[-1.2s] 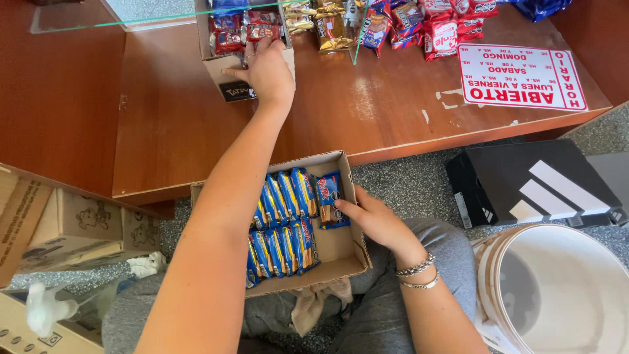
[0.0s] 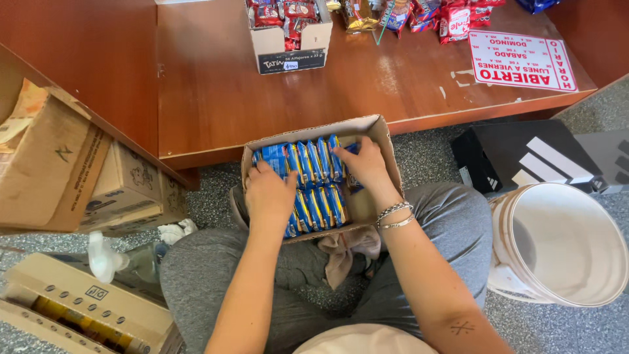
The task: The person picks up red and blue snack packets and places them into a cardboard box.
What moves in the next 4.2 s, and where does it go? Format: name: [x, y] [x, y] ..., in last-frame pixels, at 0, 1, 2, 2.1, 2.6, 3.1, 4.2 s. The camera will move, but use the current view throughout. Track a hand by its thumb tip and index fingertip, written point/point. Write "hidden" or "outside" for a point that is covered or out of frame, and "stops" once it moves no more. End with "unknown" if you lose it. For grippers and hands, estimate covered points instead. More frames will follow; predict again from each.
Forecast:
bunch of blue snack packets: [300, 162] [308, 166] [307, 167] [310, 163] [323, 65] [319, 81] [319, 81]
left hand: [295, 171]/[260, 163] [301, 159]/[260, 153] [314, 176]/[283, 145] [322, 184]/[293, 137] [331, 71]/[303, 43] [319, 150]/[315, 129] [314, 228]/[313, 180]
right hand: [332, 149]/[357, 140] [326, 146]/[335, 151] [311, 152]/[321, 146] [312, 151]/[325, 138] [312, 39]/[331, 53] [363, 114]/[373, 97] [339, 232]/[323, 185]

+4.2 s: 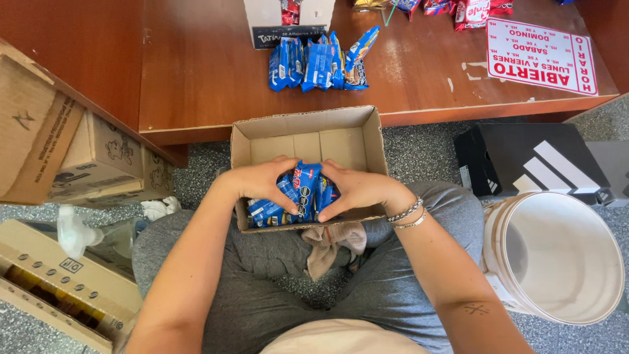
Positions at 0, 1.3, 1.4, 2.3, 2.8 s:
bunch of blue snack packets: [300, 193] [379, 68] stops
small bunch of blue snack packets: hidden [319, 186] [319, 186] [297, 202] [319, 166]
small bunch of blue snack packets: hidden [282, 185] [282, 185] [265, 209] [272, 207]
left hand: [297, 219]/[303, 168] [384, 40]/[384, 28] [354, 68]/[359, 59] [283, 214]/[283, 182] [289, 215]/[277, 193]
right hand: [322, 226]/[313, 174] [438, 54]/[440, 46] [447, 48]/[445, 44] [296, 215]/[296, 181] [310, 165]/[308, 140]

